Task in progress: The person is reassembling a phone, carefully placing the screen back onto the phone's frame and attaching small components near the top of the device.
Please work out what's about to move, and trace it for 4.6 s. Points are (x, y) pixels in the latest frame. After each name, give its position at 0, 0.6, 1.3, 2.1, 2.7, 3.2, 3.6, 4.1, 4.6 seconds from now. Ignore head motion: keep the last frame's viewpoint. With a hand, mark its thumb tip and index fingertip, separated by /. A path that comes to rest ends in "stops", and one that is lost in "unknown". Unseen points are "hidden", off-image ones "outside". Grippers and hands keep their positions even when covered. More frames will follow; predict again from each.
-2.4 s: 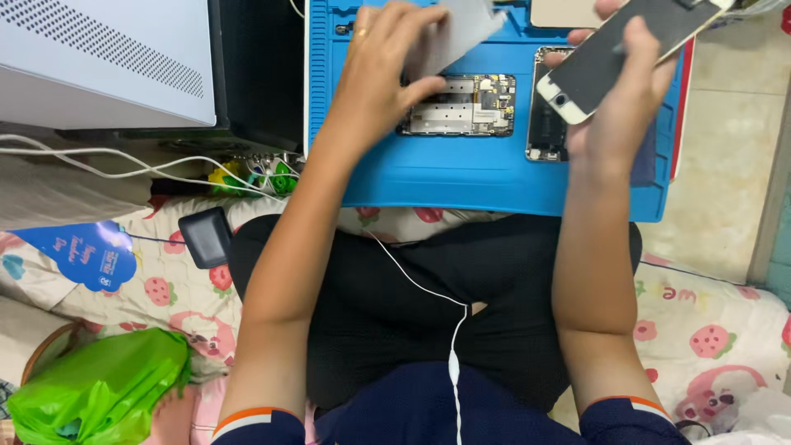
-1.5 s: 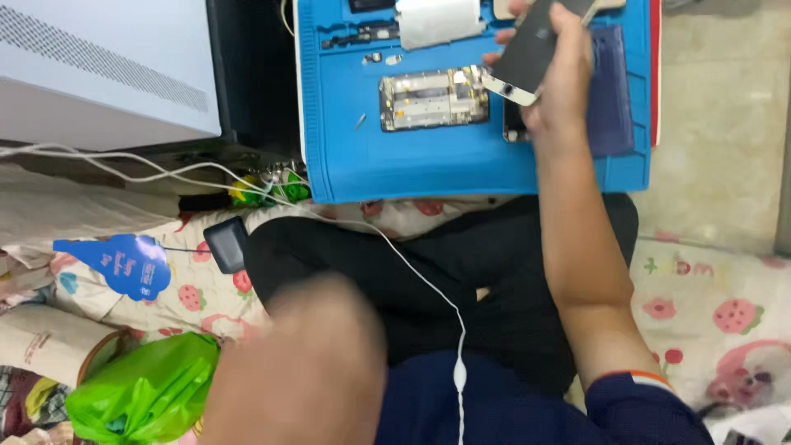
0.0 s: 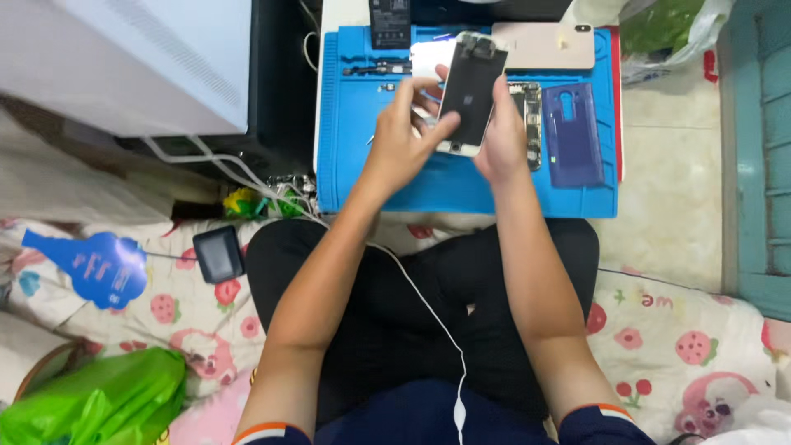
white-framed phone screen: (471, 94) (502, 71) (515, 99) (526, 101) (541, 99) (517, 107) (506, 116) (556, 100) (563, 100)
silver metal shield plate: (431, 57) (431, 57) (431, 57) (431, 57) (431, 57) (431, 57) (431, 57) (472, 63) (479, 68)
small black camera flex cable: (480, 47) (501, 53) (528, 61) (549, 56) (572, 53) (539, 62) (524, 70) (585, 55) (593, 53)
left hand: (457, 121)/(445, 93) (387, 68)/(390, 93) (507, 190)/(511, 132) (497, 174)/(500, 145) (447, 141)/(451, 143) (443, 137)/(468, 124) (431, 124)/(450, 127) (454, 90)/(451, 71) (454, 89)/(460, 60)
right hand: (503, 83)/(456, 66) (516, 67)/(518, 34) (546, 98)/(493, 81) (564, 93)/(517, 69) (543, 95)/(547, 64) (568, 90)/(489, 84) (548, 97)/(486, 88) (606, 86)/(547, 64) (616, 88)/(550, 65)

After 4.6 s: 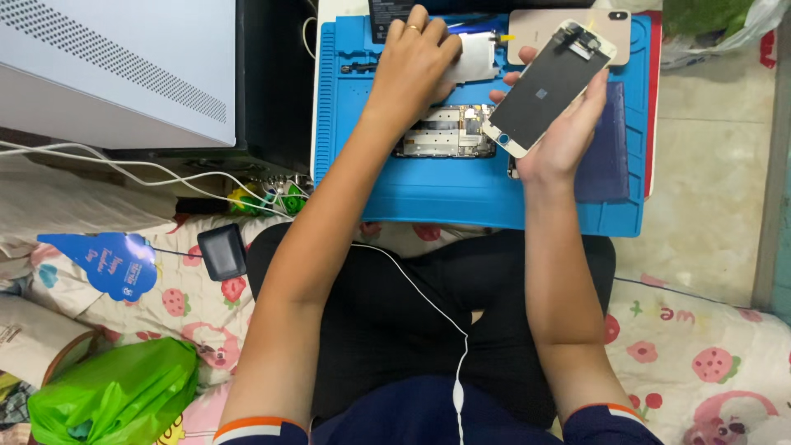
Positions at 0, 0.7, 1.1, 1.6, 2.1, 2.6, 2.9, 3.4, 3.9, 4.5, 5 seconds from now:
white-framed phone screen: (549, 89) (504, 110) (475, 139) (459, 147) (464, 144) (461, 144) (461, 146) (460, 143) (458, 147) (467, 141) (505, 120)
silver metal shield plate: (467, 58) (443, 138) (420, 133) stops
small black camera flex cable: (578, 41) (517, 60) (463, 100) (441, 104) (448, 98) (442, 95) (437, 97) (451, 104) (452, 108) (448, 99) (411, 78)
left hand: (445, 80)/(450, 51) (442, 165)/(441, 139) (441, 126)/(431, 103) (430, 102)/(427, 95) (439, 106)/(437, 97) (435, 105)/(435, 96) (434, 102)/(435, 94) (445, 108)/(448, 99) (443, 111)/(442, 108) (437, 111)/(437, 103) (357, 55)/(344, 40)
right hand: (602, 76)/(536, 54) (527, 84)/(497, 73) (472, 112)/(463, 110) (453, 121)/(452, 122) (457, 118)/(456, 122) (452, 122)/(450, 121) (452, 122)/(451, 122) (454, 119)/(455, 113) (452, 120)/(453, 118) (466, 115)/(467, 108) (518, 101)/(495, 87)

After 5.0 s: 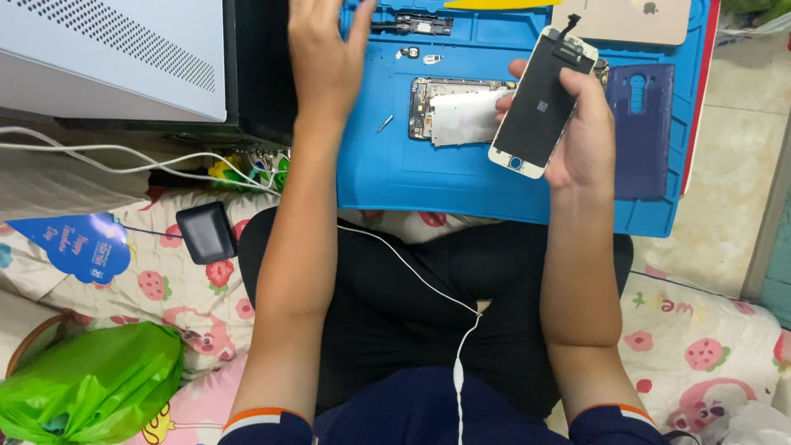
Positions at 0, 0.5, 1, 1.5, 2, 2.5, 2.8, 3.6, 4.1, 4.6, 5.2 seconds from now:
white-framed phone screen: (544, 101) (533, 109) (535, 105) (534, 107) (587, 77) (587, 67) (584, 77) (519, 85) (517, 91) stops
silver metal shield plate: (470, 119) (470, 119) (470, 119) (470, 119) (476, 112) (477, 114) (469, 110) (521, 80) (519, 86) stops
small black camera flex cable: (440, 40) (402, 17) (375, 0) (369, 7) outside stops
left hand: (372, 8)/outside (362, 2)/outside (363, 6)/outside (353, 2)/outside (461, 140)/(465, 96) (452, 154)/(471, 114) (451, 149)/(468, 100) (490, 133)/(498, 95) (493, 140)/(502, 103) stops
right hand: (564, 80)/(535, 61) (551, 87)/(531, 65) (554, 85)/(528, 66) (557, 84)/(526, 66) (642, 63)/(584, 32) (648, 64)/(586, 23) (653, 85)/(587, 25) (569, 126)/(580, 19) (561, 135)/(573, 26) (560, 138)/(576, 27) (555, 139)/(576, 28)

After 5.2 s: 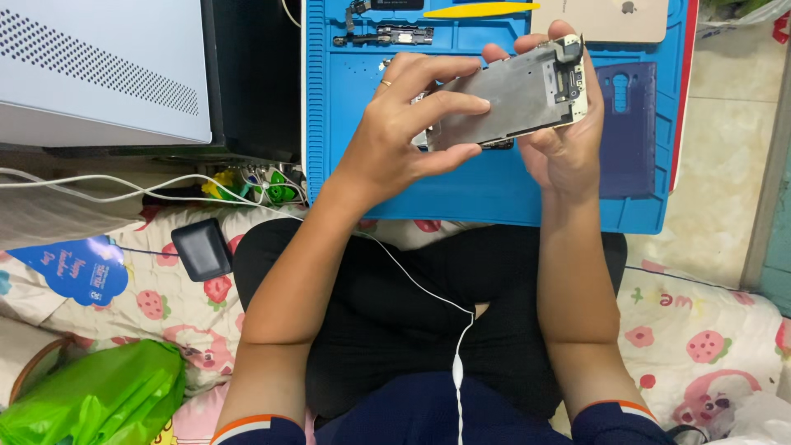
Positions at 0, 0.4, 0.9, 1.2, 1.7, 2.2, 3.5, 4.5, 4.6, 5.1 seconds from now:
white-framed phone screen: (501, 99) (498, 99) (497, 97) (499, 93) (514, 89) (511, 98) (511, 114) (511, 98) (508, 98) (504, 103)
silver metal shield plate: (499, 100) (497, 99) (496, 99) (498, 94) (513, 89) (508, 102) (508, 115) (506, 99) (503, 100) (499, 105)
left hand: (483, 149)/(485, 113) (483, 152)/(485, 113) (482, 155)/(484, 111) (483, 142)/(489, 104) (489, 138)/(503, 103) (457, 105)/(464, 89) (456, 121)/(457, 110) (444, 104)/(455, 79) (442, 98)/(452, 87) (438, 108)/(444, 108)
right hand: (540, 144)/(555, 33) (537, 146)/(550, 36) (534, 146)/(547, 37) (538, 138)/(553, 31) (547, 135)/(569, 33) (548, 101)/(575, 58) (554, 128)/(564, 115) (569, 78)/(572, 79) (563, 79)/(569, 79) (549, 82)/(560, 81)

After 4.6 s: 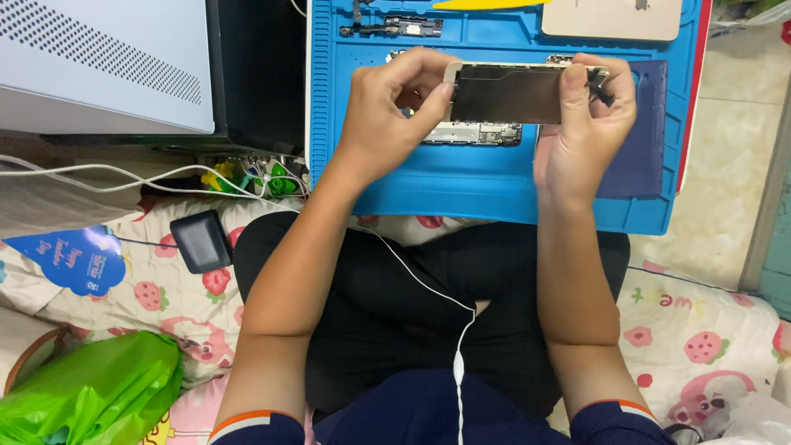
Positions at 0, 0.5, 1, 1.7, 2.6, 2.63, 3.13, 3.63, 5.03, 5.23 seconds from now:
white-framed phone screen: (519, 94) (515, 99) (525, 84) (531, 98) (507, 112) (506, 112) (501, 124) (500, 130) (482, 154) (482, 153)
silver metal shield plate: (514, 95) (510, 100) (521, 86) (528, 102) (504, 117) (503, 117) (496, 131) (496, 137) (478, 158) (478, 158)
left hand: (452, 92)/(463, 81) (447, 103)/(453, 102) (437, 92)/(443, 66) (378, 129)/(370, 127) (337, 31)/(332, 34) (337, 30)/(329, 31) unknown
right hand: (575, 76)/(580, 75) (561, 78)/(572, 77) (569, 66)/(591, 51) (562, 65)/(590, 42) (529, 77)/(551, 55) (528, 78)/(550, 54) (513, 88)/(538, 69) (506, 91)/(532, 68) (484, 101)/(499, 93) (484, 100)/(497, 95)

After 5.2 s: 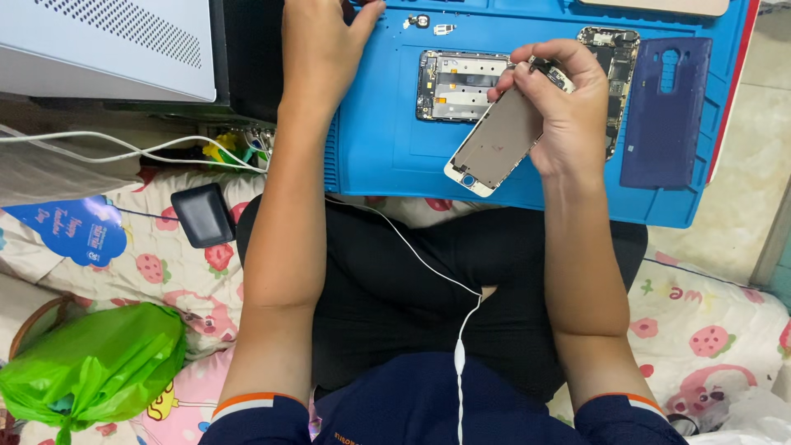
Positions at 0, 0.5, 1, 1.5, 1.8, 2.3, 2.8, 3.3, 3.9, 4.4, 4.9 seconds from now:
white-framed phone screen: (507, 130) (505, 131) (502, 140) (509, 140) (508, 138) (507, 138) (506, 137) (506, 123) (518, 110) (511, 126) (509, 129)
silver metal shield plate: (502, 135) (501, 136) (497, 146) (501, 149) (499, 147) (499, 148) (499, 147) (501, 132) (514, 117) (508, 132) (506, 135)
small metal screwdriver bit: hidden hidden (467, 44) (497, 73) (499, 74) (501, 73) (502, 76) (499, 58) (481, 35) (520, 68) (522, 73)
left hand: (380, 10)/(360, 3) (380, 10)/(361, 4) (460, 42)/(458, 37) (494, 74)/(491, 66) (494, 73)/(492, 65) (495, 75)/(495, 71) (500, 76)/(501, 79) (490, 62)/(483, 60) (470, 39)/(453, 30) (506, 72)/(501, 76) (510, 79)/(508, 85)
right hand: (514, 70)/(529, 65) (515, 70)/(534, 63) (485, 96)/(496, 81) (489, 95)/(501, 88) (492, 91)/(501, 90) (496, 88)/(507, 90) (497, 87)/(509, 89) (504, 104)/(528, 43) (538, 71)/(541, 44) (528, 87)/(539, 61) (526, 93)/(534, 68)

